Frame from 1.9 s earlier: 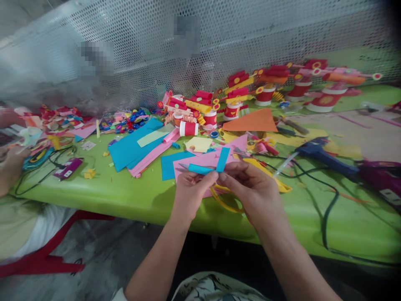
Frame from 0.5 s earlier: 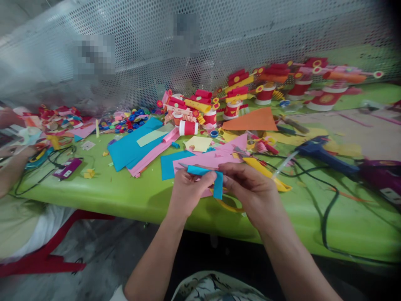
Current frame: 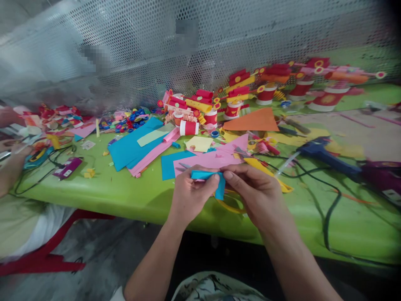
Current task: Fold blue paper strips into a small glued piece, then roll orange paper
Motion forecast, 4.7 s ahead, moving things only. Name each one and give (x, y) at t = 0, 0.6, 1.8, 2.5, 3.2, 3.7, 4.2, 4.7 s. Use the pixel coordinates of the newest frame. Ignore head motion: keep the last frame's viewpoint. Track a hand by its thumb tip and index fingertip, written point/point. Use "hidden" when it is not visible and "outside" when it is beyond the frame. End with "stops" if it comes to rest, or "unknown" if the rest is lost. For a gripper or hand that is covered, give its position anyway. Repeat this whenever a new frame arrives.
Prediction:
folded blue paper strips: (214, 176) (212, 176) (209, 173) (209, 166) (196, 160) (189, 155) (194, 173) (225, 172)
left hand: (220, 176)/(221, 176) (223, 177)/(221, 174) (226, 177)/(225, 172) (222, 176)/(219, 178) (203, 165)/(203, 170) (195, 163)/(197, 164) (192, 163)/(193, 167) (213, 163)/(217, 168)
right hand: (224, 173)/(225, 170) (223, 176)/(221, 171) (220, 175)/(220, 167) (219, 170)/(218, 171) (202, 162)/(203, 162) (196, 161)/(203, 158) (193, 167)/(197, 165) (217, 172)/(219, 164)

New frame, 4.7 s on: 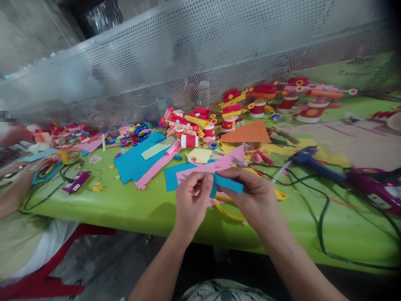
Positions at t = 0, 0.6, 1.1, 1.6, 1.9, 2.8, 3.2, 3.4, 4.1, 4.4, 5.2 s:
folded blue paper strips: (223, 183) (221, 180) (220, 180) (216, 180) (217, 180) (210, 175) (208, 176) (208, 175) (201, 179) (202, 178) (204, 177)
left hand: (212, 175)/(216, 180) (208, 175)/(210, 179) (212, 177)/(211, 184) (208, 182)/(209, 182) (210, 184)/(210, 185) (206, 178)/(204, 177) (205, 176)/(203, 180) (204, 175)/(202, 180) (201, 172)/(201, 179) (202, 172)/(203, 176) (213, 178)/(211, 178)
right hand: (216, 183)/(217, 175) (213, 189)/(215, 174) (212, 181)/(214, 177) (211, 183)/(210, 175) (211, 181)/(211, 183) (207, 181)/(207, 180) (208, 183)/(208, 184) (209, 183)/(208, 182) (214, 184)/(202, 176) (212, 185)/(203, 174) (214, 182)/(213, 177)

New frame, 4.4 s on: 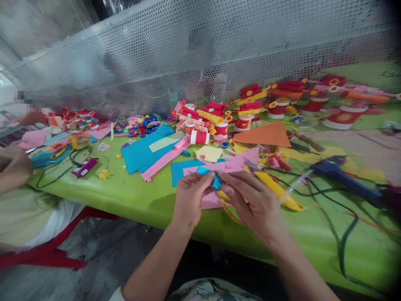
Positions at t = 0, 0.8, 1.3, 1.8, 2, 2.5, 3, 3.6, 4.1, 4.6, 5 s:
folded blue paper strips: (214, 178) (216, 177) (222, 179) (222, 175) (220, 173) (219, 185) (226, 189) (227, 187) (221, 186) (223, 184) (227, 192)
left hand: (215, 172)/(214, 176) (226, 180)/(224, 180) (227, 185)/(221, 181) (231, 185)/(226, 181) (227, 182)/(221, 180) (221, 180)/(215, 177) (221, 179)/(221, 179) (217, 182)/(223, 177) (221, 185)/(223, 180) (218, 180)/(220, 178) (222, 183)/(223, 186)
right hand: (224, 186)/(215, 174) (227, 184)/(225, 179) (231, 181)/(229, 180) (231, 180)/(232, 181) (228, 179)/(226, 179) (222, 182)/(223, 184) (220, 182)/(223, 185) (235, 180)/(224, 182) (219, 188)/(219, 185) (219, 187)/(221, 183) (223, 188)/(224, 189)

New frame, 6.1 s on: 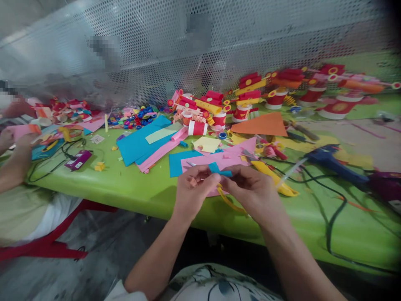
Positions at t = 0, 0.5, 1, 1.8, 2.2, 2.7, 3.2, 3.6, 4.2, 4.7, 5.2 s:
folded blue paper strips: (219, 171) (231, 141) (232, 149) (226, 149) (229, 147) (232, 149) (237, 148) (235, 147) (236, 148) (237, 151) (232, 155)
left hand: (221, 174)/(219, 170) (233, 146)/(230, 146) (234, 145)/(227, 153) (232, 148)/(222, 153) (234, 149)/(233, 153) (239, 152)/(237, 155) (242, 156)/(240, 154) (241, 154)/(235, 156) (242, 156)/(235, 155) (235, 152)/(237, 151) (232, 149)/(230, 153)
right hand: (216, 179)/(219, 177) (235, 149)/(237, 150) (234, 155)/(236, 153) (237, 159)/(229, 151) (235, 154)/(233, 152) (238, 154)/(237, 155) (241, 148)/(240, 156) (238, 150)/(238, 158) (238, 152)/(237, 159) (239, 151)/(238, 160) (234, 155)/(233, 161)

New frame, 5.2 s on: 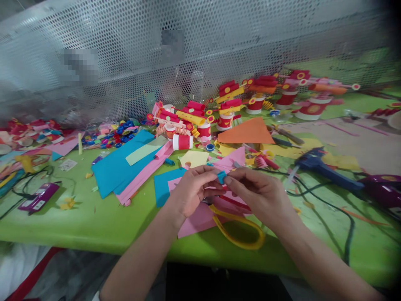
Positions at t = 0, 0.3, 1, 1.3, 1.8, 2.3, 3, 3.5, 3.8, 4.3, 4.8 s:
folded blue paper strips: (222, 177) (227, 180) (225, 176) (226, 177) (226, 174) (224, 169) (226, 171) (225, 170) (226, 171) (222, 174) (223, 181)
left hand: (221, 171)/(219, 174) (227, 173)/(227, 175) (224, 172)/(228, 172) (225, 175)/(229, 173) (230, 178)/(228, 172) (223, 170)/(221, 165) (224, 170)/(224, 167) (223, 170)/(222, 166) (225, 170)/(225, 169) (223, 170)/(225, 170) (224, 170)/(224, 180)
right hand: (224, 178)/(224, 183) (227, 178)/(225, 183) (228, 175)/(224, 179) (226, 176)/(225, 178) (228, 174)/(225, 178) (227, 175)/(228, 170) (227, 176)/(229, 179) (227, 176)/(230, 179) (226, 176)/(228, 179) (223, 175)/(221, 178) (225, 178)/(226, 184)

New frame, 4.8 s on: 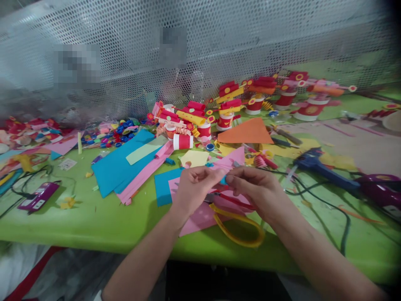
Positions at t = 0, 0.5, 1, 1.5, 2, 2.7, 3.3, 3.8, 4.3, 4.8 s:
folded blue paper strips: (224, 180) (225, 172) (229, 170) (228, 173) (229, 171) (225, 173) (226, 172) (206, 155) (183, 144) (181, 148)
left hand: (225, 170)/(224, 179) (223, 169)/(223, 174) (229, 176)/(229, 170) (226, 174)/(229, 170) (226, 175)/(230, 170) (225, 173)/(222, 163) (227, 175)/(225, 171) (208, 159)/(202, 157) (182, 148)/(178, 146) (180, 151)/(178, 148)
right hand: (225, 177)/(227, 183) (222, 179)/(224, 177) (229, 176)/(229, 170) (230, 171)/(232, 174) (230, 175)/(229, 163) (235, 177)/(230, 156) (231, 175)/(233, 155) (253, 176)/(243, 173) (223, 212)/(221, 205) unknown

